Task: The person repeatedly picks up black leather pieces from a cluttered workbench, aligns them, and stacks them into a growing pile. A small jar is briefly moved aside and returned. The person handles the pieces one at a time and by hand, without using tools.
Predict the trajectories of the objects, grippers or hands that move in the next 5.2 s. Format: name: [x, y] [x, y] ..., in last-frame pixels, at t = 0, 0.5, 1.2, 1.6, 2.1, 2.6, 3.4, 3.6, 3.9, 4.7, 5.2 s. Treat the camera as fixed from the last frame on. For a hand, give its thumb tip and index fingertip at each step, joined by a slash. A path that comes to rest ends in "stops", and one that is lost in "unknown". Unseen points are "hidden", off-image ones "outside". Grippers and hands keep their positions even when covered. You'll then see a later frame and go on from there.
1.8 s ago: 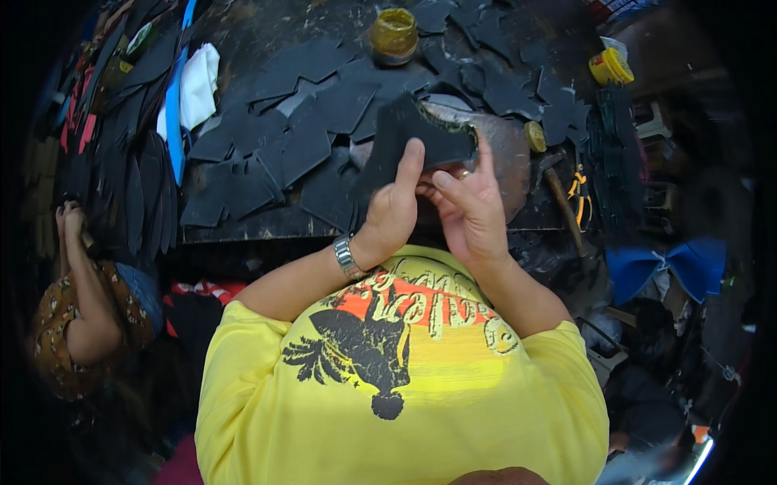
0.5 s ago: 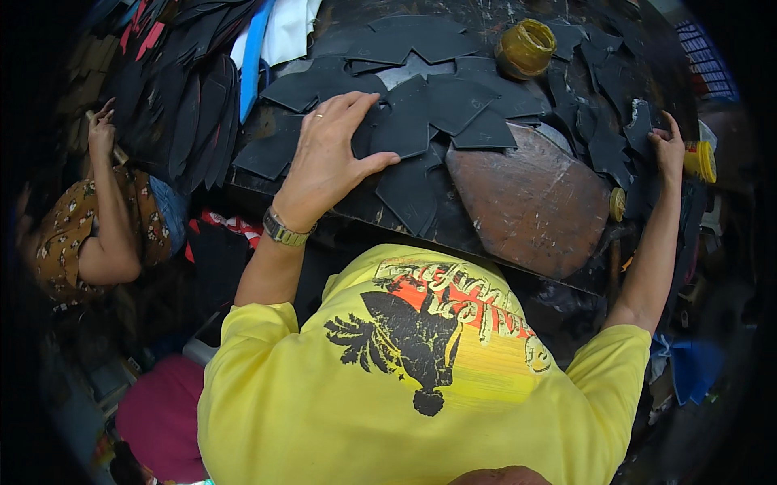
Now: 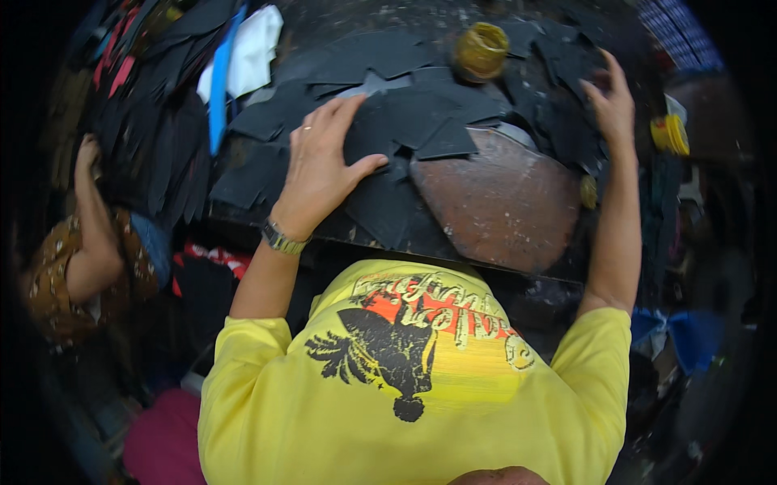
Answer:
glass glue jar: [481, 52] [481, 52] [502, 57] [534, 194] [541, 198] [547, 202] [562, 187] [644, 125] [642, 114] stops
round yellowish jar lid: [588, 192] [588, 192] [609, 173] [555, 196] [558, 195] [560, 194] [585, 187] [661, 128] [652, 112] stops
wing-shaped black leather piece: [401, 119] [401, 119] [401, 119] [401, 119] [401, 119] [401, 119] [401, 119] [401, 119] [401, 119] [401, 119] [386, 124]
left hand: [377, 156]/[359, 94] [427, 100]/[413, 34] [500, 98]/[482, 31] [525, 225]/[544, 159] [522, 228]/[545, 177] [532, 225]/[549, 168] [513, 248]/[534, 171] [473, 255]/[493, 214] [473, 251]/[488, 228] [419, 211]/[426, 186] [362, 182]/[356, 144]
right hand: [584, 84]/[600, 50] [580, 199]/[594, 146] [598, 186]/[633, 145] [541, 217]/[570, 150] [501, 174]/[510, 126] [547, 201]/[566, 185] [558, 201]/[621, 148] [644, 121]/[687, 116] [640, 101]/[674, 99] [504, 152]/[540, 99] [456, 99]/[466, 52]

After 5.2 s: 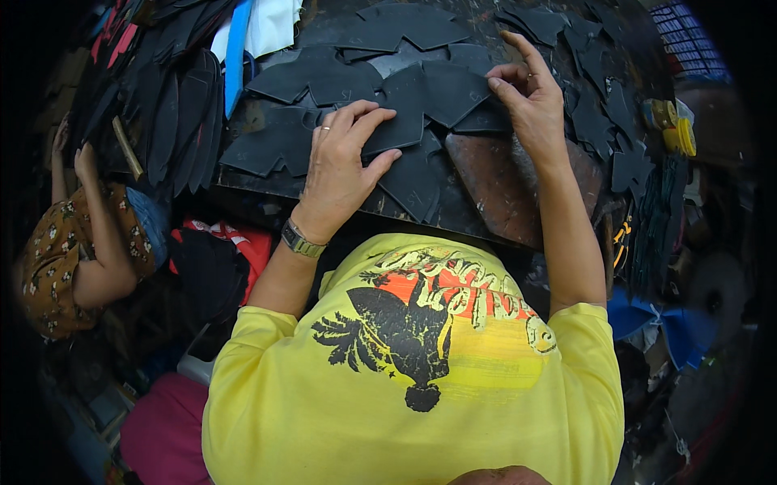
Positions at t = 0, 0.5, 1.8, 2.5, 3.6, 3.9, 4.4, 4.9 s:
wing-shaped black leather piece: [425, 95] [480, 168] [517, 148] [515, 155] [513, 151] [510, 152] [516, 155] [518, 155]
left hand: [390, 154]/[388, 113] [438, 206]/[451, 147] outside outside outside outside outside outside
right hand: [491, 78]/[504, 34] [548, 179]/[562, 131] [545, 180]/[567, 144] [549, 186]/[571, 147] [557, 175]/[577, 139] [560, 174]/[574, 138] [580, 168]/[579, 135] [581, 167]/[577, 135]

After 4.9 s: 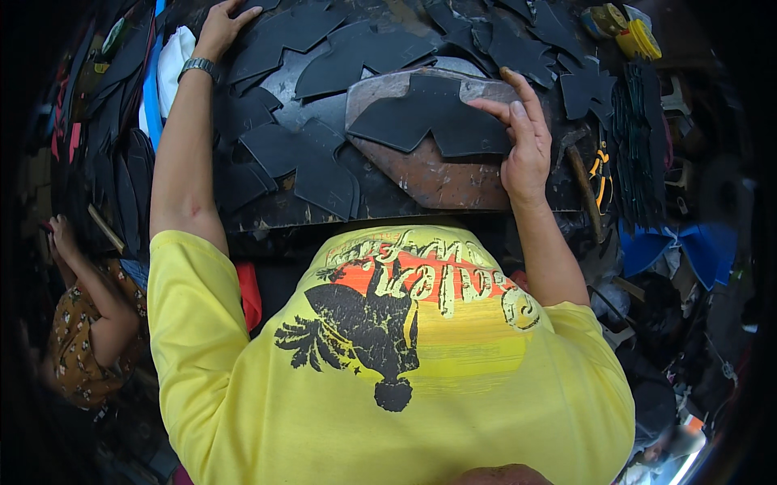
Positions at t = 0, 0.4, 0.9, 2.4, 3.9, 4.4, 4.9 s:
wing-shaped black leather piece: [430, 116] [425, 132] [457, 131] [465, 127] [480, 193] [521, 186] [503, 207]
curved black leather piece: hidden hidden hidden outside [405, 98] [383, 84] [384, 81]
black leather piece with teal lining: hidden hidden hidden outside [373, 77] [382, 110] [379, 109]
curved black leather piece: hidden hidden hidden outside [362, 128] [364, 137] [365, 140]
left hand: [250, 14]/[240, 1] [256, 13]/outside [254, 17]/[242, 4] outside [367, 110]/[344, 60] [357, 105]/[340, 62] [372, 123]/[344, 59]
right hand: [514, 104]/[502, 70] [468, 147]/[480, 86] [490, 143]/[503, 95] [492, 152]/[507, 109] [479, 131]/[493, 80] [532, 163]/[519, 88] [480, 133]/[480, 67]

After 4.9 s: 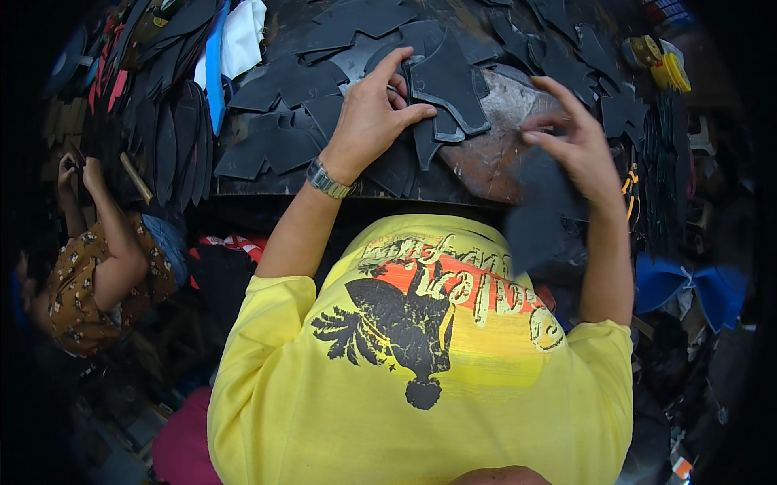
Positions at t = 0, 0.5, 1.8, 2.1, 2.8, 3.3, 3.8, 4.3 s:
wing-shaped black leather piece: [544, 209] [521, 197] [504, 149] [498, 163] [508, 133] [492, 170] [514, 196] [542, 205]
curved black leather piece: [446, 78] [446, 85] [447, 85] [445, 74] [452, 58] stops
black leather piece with teal lining: [437, 103] [426, 78] [423, 81] [421, 70] [410, 72] [365, 89] [401, 95] [401, 95]
curved black leather piece: [422, 129] [418, 128] [423, 132] [423, 123] [397, 110] [333, 124] [315, 91] [474, 150]
left hand: [431, 114]/[413, 50] [422, 111]/[405, 47] [418, 112]/[392, 51] [418, 105]/[389, 47] [387, 100]/[362, 55] [317, 106]/[309, 71] [300, 69]/[300, 46] [472, 123]/[485, 111]
right hand: [529, 137]/[534, 78] [527, 147]/[526, 82] [507, 93]/[523, 28] [476, 104]/[498, 30] [498, 75]/[492, 10] [496, 103]/[503, 71] [538, 144]/[542, 123] [571, 150]/[574, 128]

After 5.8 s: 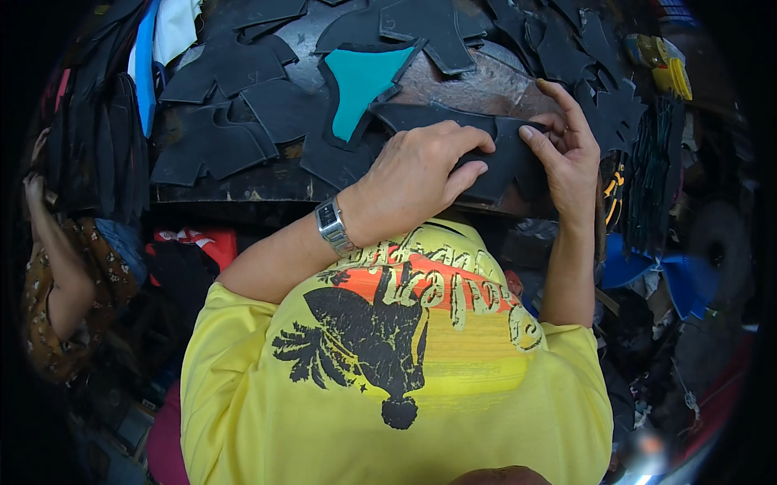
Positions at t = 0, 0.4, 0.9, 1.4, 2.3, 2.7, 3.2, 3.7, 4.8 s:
curved black leather piece: [439, 126] [440, 127] [437, 123] [440, 131] [446, 131] [447, 130] [446, 124] [440, 120] [398, 97]
left hand: [477, 170]/[483, 145] [476, 172]/[483, 147] [475, 175]/[483, 150] [462, 200]/[474, 176] [419, 165]/[432, 130] [419, 163]/[432, 131] [422, 175]/[439, 147] [446, 208]/[461, 147] [481, 189]/[488, 109]
right hand: [521, 130]/[537, 83] [519, 136]/[528, 96] [511, 141]/[505, 119] [502, 148]/[509, 122] [480, 184]/[479, 146] [471, 186]/[464, 159] [462, 183]/[459, 157] [487, 186]/[527, 127] [510, 172]/[540, 124]

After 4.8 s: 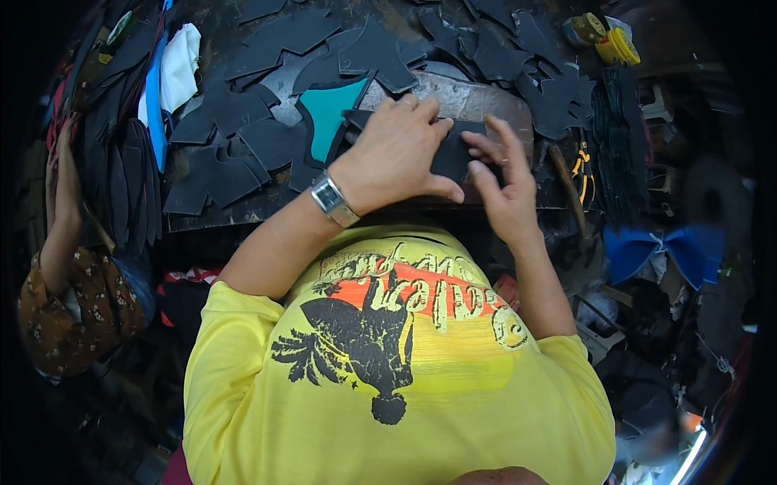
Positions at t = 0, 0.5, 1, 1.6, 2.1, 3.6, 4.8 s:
wing-shaped black leather piece: [461, 148] [475, 166] [460, 227] [437, 226] [426, 225] [450, 213] [431, 235]
curved black leather piece: [364, 124] [365, 136] [389, 226] [378, 233] [373, 237] [401, 230] [381, 245]
curved black leather piece: hidden hidden hidden [536, 90] [471, 139] [474, 143] [464, 133]
left hand: [450, 190]/[443, 120] [454, 163]/[454, 121] [455, 197]/[446, 186] [426, 197]/[421, 186] [417, 197]/[412, 188] [429, 187]/[426, 175] [409, 218]/[408, 199]
right hand: [472, 169]/[488, 120] [546, 165]/[566, 131] [547, 132]/[547, 98] [554, 119]/[555, 84] [512, 177]/[521, 124] [511, 167]/[541, 125] [493, 113]/[486, 62]

